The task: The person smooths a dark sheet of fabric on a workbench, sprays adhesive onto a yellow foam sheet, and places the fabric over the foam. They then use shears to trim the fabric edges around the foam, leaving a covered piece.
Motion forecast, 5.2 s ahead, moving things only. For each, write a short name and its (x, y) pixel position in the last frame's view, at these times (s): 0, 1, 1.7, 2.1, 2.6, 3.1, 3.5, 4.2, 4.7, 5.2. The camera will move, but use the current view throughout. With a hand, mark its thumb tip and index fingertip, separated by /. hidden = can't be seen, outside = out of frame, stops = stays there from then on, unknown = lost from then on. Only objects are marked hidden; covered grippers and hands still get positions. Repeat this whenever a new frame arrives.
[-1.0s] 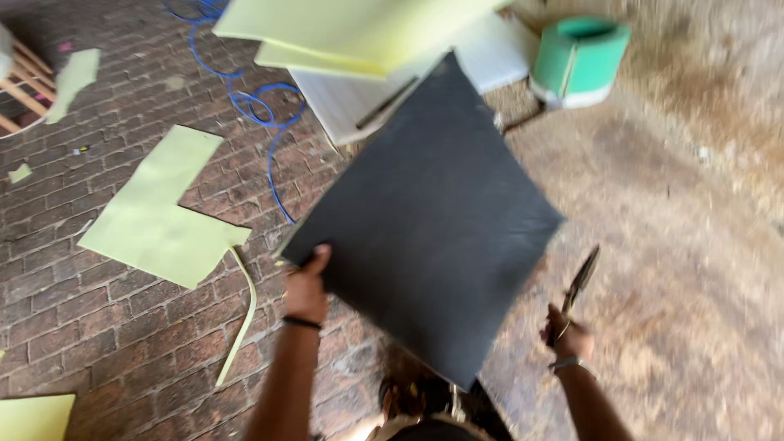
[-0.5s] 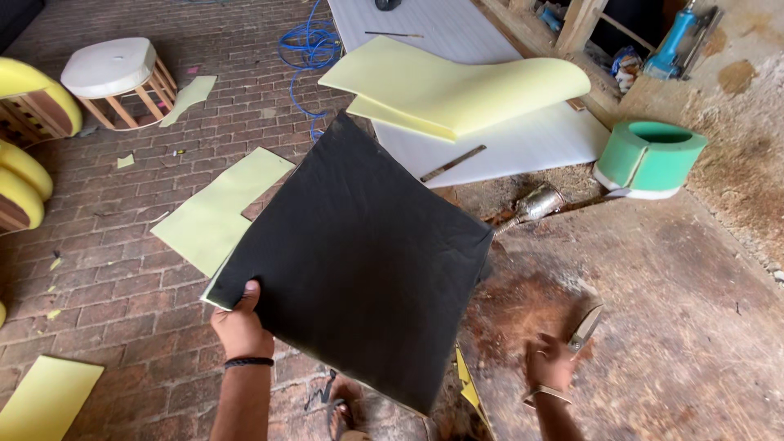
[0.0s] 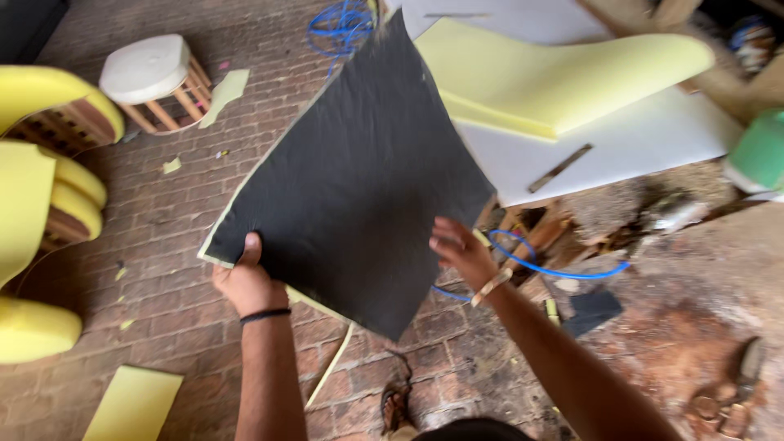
trimmed dark fabric-covered foam panel: (355, 190) (419, 3) outside outside outside outside outside outside hidden hidden
left hand: (258, 234)/(239, 224) (416, 63)/(423, 51) (382, 126)/(381, 123) (328, 133)/(327, 131) (296, 84)/(323, 83) (341, 82)/(356, 89) (400, 80)/(411, 87) (475, 52)/(515, 79) (450, 261)/(527, 276) outside
right hand: (437, 242)/(442, 222) (448, 3)/outside (424, 76)/(422, 84) (372, 81)/(371, 85) (293, 71)/(293, 53) (327, 52)/(333, 50) (379, 41)/(392, 27) (523, 111)/(512, 104) (531, 330)/(505, 299) outside

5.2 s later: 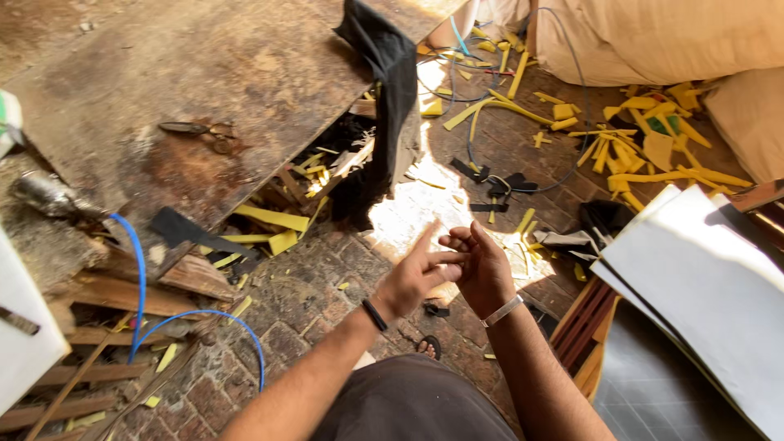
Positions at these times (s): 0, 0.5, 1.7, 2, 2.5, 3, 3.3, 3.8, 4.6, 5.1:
black fabric offcut: (390, 88) (390, 88) outside (618, 12) outside outside outside outside hidden hidden
yellow foam sheet with grid-marked dark fabric backing: (655, 392) (655, 392) (655, 392) (655, 392) (600, 334) (617, 326) (717, 255) outside (235, 49) (225, 77)
left hand: (455, 269)/(436, 222) (420, 141)/(417, 141) (514, 88)/(520, 99) (518, 103)/(521, 113) (542, 128)/(541, 136) (526, 134)/(525, 141) (489, 112)/(490, 120) (360, 98)/(364, 104) (226, 168)/(232, 172) (212, 182)/(214, 187)
right hand: (478, 226)/(460, 241) (574, 161)/(559, 166) (660, 34)/(675, 18) (607, 110)/(630, 101) (547, 266)/(532, 277) (625, 303)/(614, 314) (766, 205)/(773, 210) outside (297, 104)/(277, 108) (286, 127)/(262, 121)

